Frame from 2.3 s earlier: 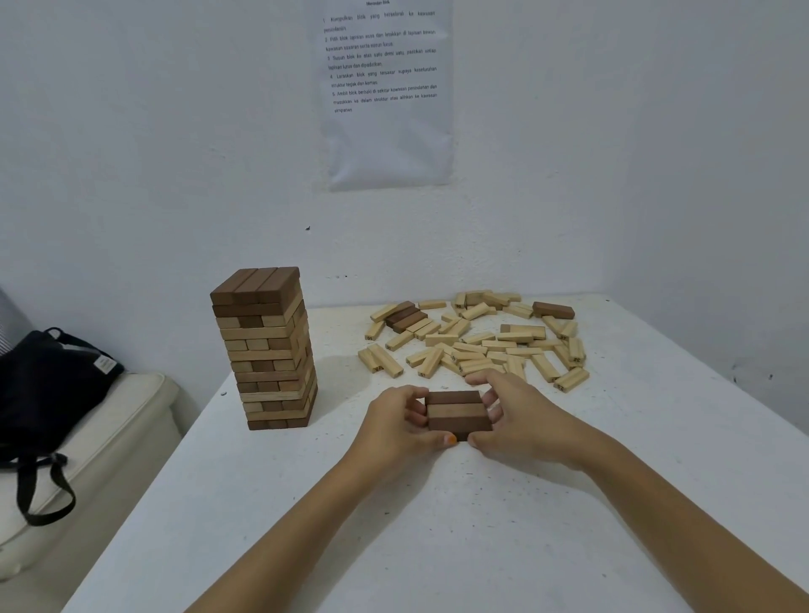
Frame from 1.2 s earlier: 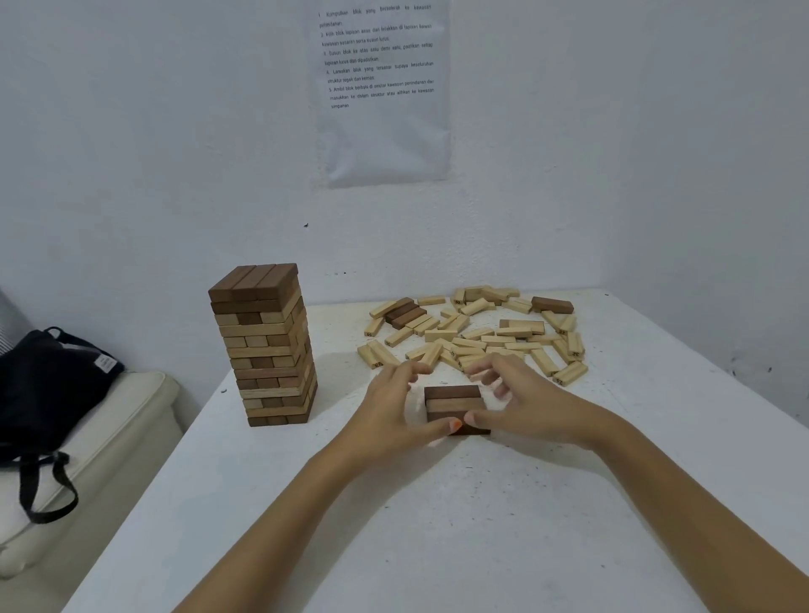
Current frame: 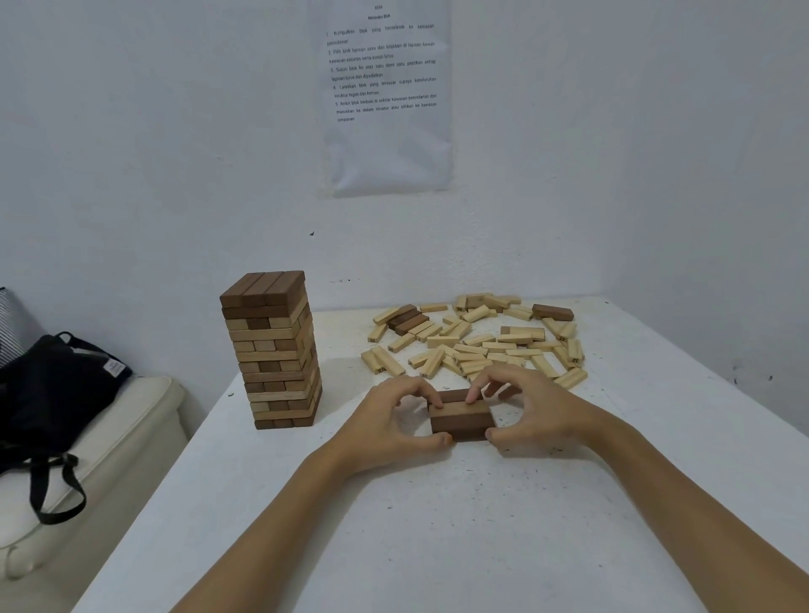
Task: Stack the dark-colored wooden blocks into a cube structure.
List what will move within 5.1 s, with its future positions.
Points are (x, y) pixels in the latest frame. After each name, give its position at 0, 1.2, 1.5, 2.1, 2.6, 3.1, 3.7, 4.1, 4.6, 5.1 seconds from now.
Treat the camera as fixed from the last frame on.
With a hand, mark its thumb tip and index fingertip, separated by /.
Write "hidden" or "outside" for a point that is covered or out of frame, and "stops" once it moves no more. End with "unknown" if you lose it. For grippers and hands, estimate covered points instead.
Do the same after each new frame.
row of three wooden blocks (dark, light, dark): (460, 413) (268, 231) (256, 259) (262, 275) (261, 276) (258, 275) (257, 275) (255, 282) stops
left hand: (450, 436)/(443, 408) (243, 249)/(246, 220) (232, 279)/(229, 233) (238, 291)/(237, 245) (179, 249)/(218, 247) (197, 243)/(254, 259) (207, 245)/(267, 266) (166, 232)/(206, 244) (254, 172)/(289, 173) (401, 275)/(415, 259)
right hand: (484, 435)/(467, 403) (292, 250)/(289, 222) (275, 274)/(271, 250) (266, 285)/(281, 244) (308, 260)/(312, 242) (286, 247)/(315, 252) (283, 243)/(313, 249) (304, 231)/(328, 226) (386, 225)/(379, 208) (469, 286)/(454, 270)

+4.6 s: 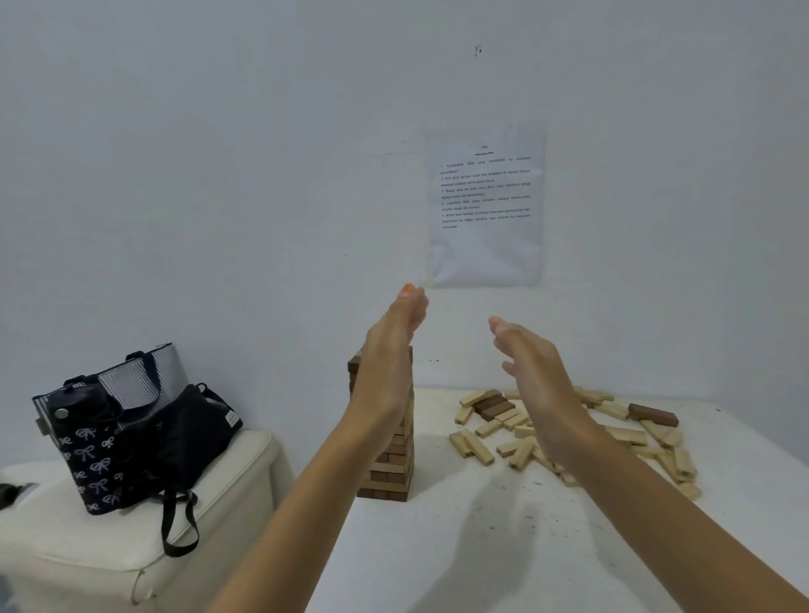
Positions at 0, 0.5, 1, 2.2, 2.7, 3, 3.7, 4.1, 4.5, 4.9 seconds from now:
dark brown wooden block: (498, 409) (498, 409) (498, 409) (517, 378) (528, 383) (530, 389) (545, 380) (550, 409) (546, 474) (534, 504)
dark brown wooden block: (489, 402) (489, 402) (489, 402) (576, 379) (582, 384) (573, 386) (581, 373) (591, 397) (600, 459) (611, 520)
tan wooden block: (576, 388) (576, 388) (576, 388) (576, 388) (576, 388) (564, 382) (575, 378) (583, 411) (594, 490) (577, 518)
left hand: (409, 290)/(425, 286) (502, 367)/(515, 354) (484, 386)/(495, 378) (519, 377)/(516, 359) (533, 381)/(528, 361) (537, 388)/(532, 367) (546, 379)/(545, 359) (550, 403)/(555, 386) (546, 471)/(557, 452) (535, 500)/(540, 480)
right hand: (498, 328)/(489, 311) (566, 383)/(551, 367) (508, 404)/(517, 391) (574, 360)/(569, 357) (563, 395)/(558, 374) (556, 400)/(554, 385) (560, 370)/(558, 359) (561, 395)/(563, 383) (562, 457)/(561, 449) (557, 487)/(562, 482)

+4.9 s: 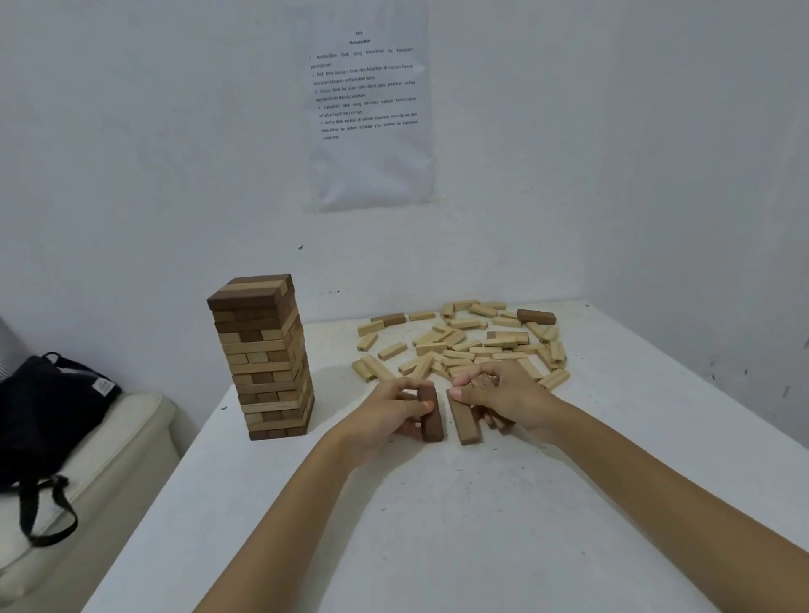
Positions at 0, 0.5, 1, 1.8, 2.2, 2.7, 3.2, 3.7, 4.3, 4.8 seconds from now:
dark brown wooden block: (430, 412) (428, 424) (429, 426) (436, 427) (432, 427) (431, 427) (431, 426) (431, 426) (429, 421) (421, 362)
dark brown wooden block: (496, 412) (490, 425) (494, 422) (474, 424) (470, 424) (470, 424) (470, 425) (470, 424) (469, 419) (468, 359)
tan wooden block: (464, 417) (462, 425) (462, 425) (455, 426) (452, 426) (451, 426) (451, 427) (451, 426) (449, 422) (446, 361)
left hand: (430, 408)/(435, 390) (426, 413)/(432, 391) (439, 430)/(433, 389) (449, 451)/(442, 396) (450, 451)/(443, 395) (449, 452)/(442, 394) (447, 452)/(439, 391) (445, 453)/(440, 392) (443, 452)/(432, 385) (438, 391)/(423, 298)
right hand: (448, 393)/(454, 388) (456, 383)/(457, 390) (488, 403)/(482, 398) (466, 453)/(451, 401) (461, 455)/(448, 401) (458, 452)/(444, 405) (459, 452)/(443, 402) (458, 452)/(443, 402) (458, 449)/(444, 397) (461, 396)/(439, 341)

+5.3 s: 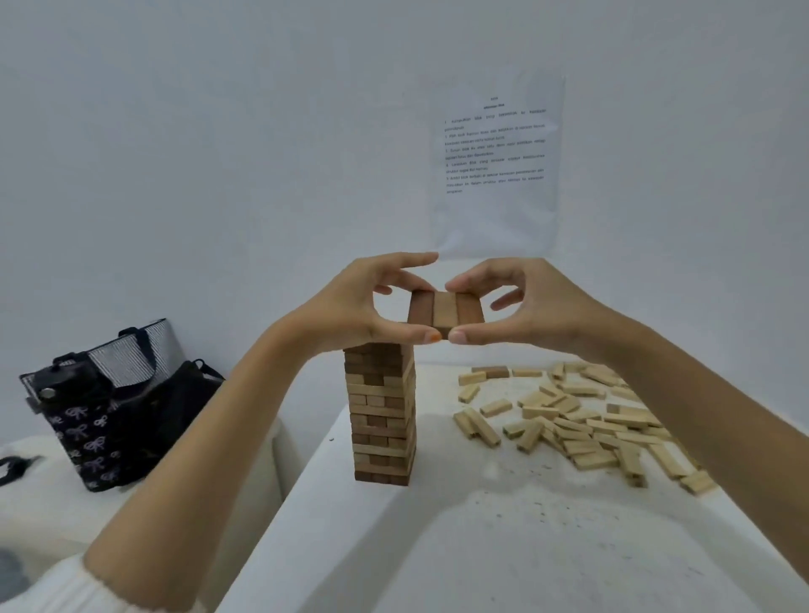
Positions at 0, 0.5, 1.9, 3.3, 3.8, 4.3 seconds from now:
dark brown wooden block: (421, 310) (360, 318) (360, 324) stops
dark brown wooden block: (469, 310) (401, 320) (399, 326) stops
tan wooden block: (445, 310) (380, 319) (379, 324) stops
left hand: (438, 335)/(440, 257) (371, 335)/(384, 288) (371, 342)/(377, 294) (334, 301)/(365, 311) unknown
right hand: (449, 337)/(445, 290) (378, 334)/(385, 299) (376, 342)/(391, 294) (408, 296)/(422, 303) unknown

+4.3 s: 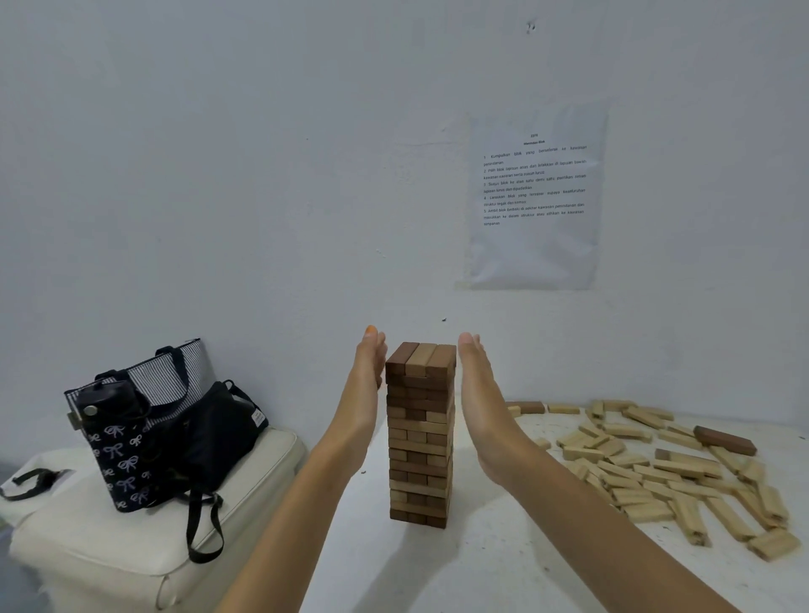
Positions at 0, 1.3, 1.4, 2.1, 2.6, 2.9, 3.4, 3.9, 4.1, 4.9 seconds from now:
dark brown wooden block: (724, 440) (724, 440) (724, 440) (722, 439) (731, 427) (710, 431) (581, 395) hidden hidden hidden
medium brown wooden block: (688, 460) (688, 460) (688, 460) (687, 459) (665, 426) (603, 402) (555, 406) (513, 410) (521, 406) (618, 440)
medium brown wooden block: (526, 407) (526, 407) (526, 407) (526, 407) (526, 407) (526, 407) (526, 407) (529, 404) (552, 399) (639, 447)
left hand: (373, 328)/(385, 329) (669, 419)/(684, 417) (664, 424)/(676, 421) (670, 451)/(675, 437) (653, 412)/(654, 400) (585, 377)/(580, 369) (498, 374)/(502, 372) (495, 381)/(510, 376) (508, 381)/(521, 371) (626, 415)/(620, 400)
right hand: (469, 324)/(480, 318) (787, 438)/(759, 424) (786, 445)/(758, 430) (742, 449)/(733, 423) (746, 425)/(743, 401) (712, 407)/(705, 393) (553, 398)/(548, 383) (533, 408)/(537, 398) (549, 400)/(553, 389) (638, 415)/(625, 408)

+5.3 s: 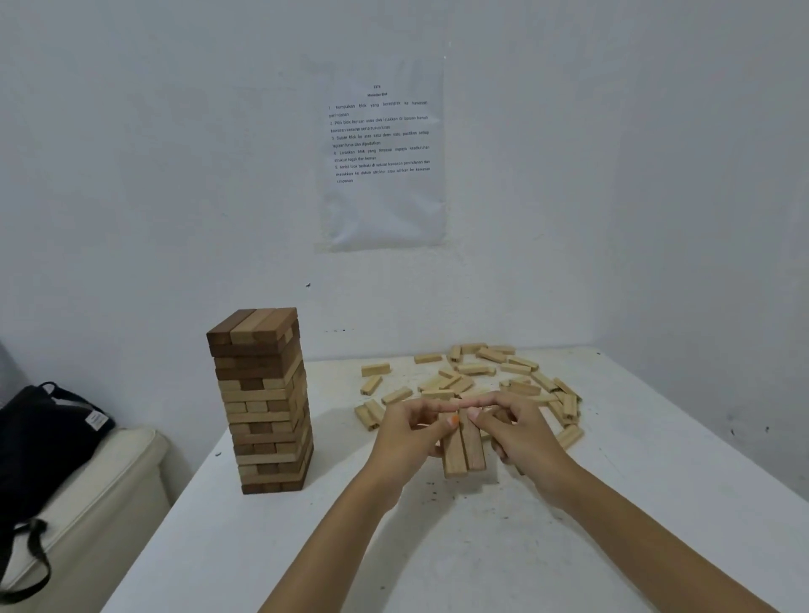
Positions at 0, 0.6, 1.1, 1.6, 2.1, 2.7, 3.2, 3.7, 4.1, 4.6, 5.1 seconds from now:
dark brown wooden block: hidden hidden (516, 481) (505, 481) (482, 469) (466, 457) stops
medium brown wooden block: (453, 445) (446, 485) (447, 489) (447, 489) (455, 490) (470, 488) stops
medium brown wooden block: (473, 441) (468, 483) (468, 488) (468, 488) (470, 479) (468, 470) stops
left hand: (455, 419)/(461, 412) (448, 449)/(451, 445) (431, 448)/(439, 441) (439, 466)/(439, 453) (454, 479)/(434, 468) (461, 491)/(448, 457) (457, 489)/(451, 457) (458, 488)/(449, 453) (462, 486)/(439, 441) (471, 501)/(465, 471) (464, 501)/(458, 469)
right hand: (471, 407)/(460, 408) (456, 447)/(451, 449) (492, 448)/(470, 440) (484, 459)/(491, 443) (453, 519)/(454, 421) (483, 500)/(466, 430) (480, 496)/(467, 429) (477, 494)/(468, 430) (472, 494)/(467, 428) (488, 501)/(467, 466) (491, 501)/(472, 467)

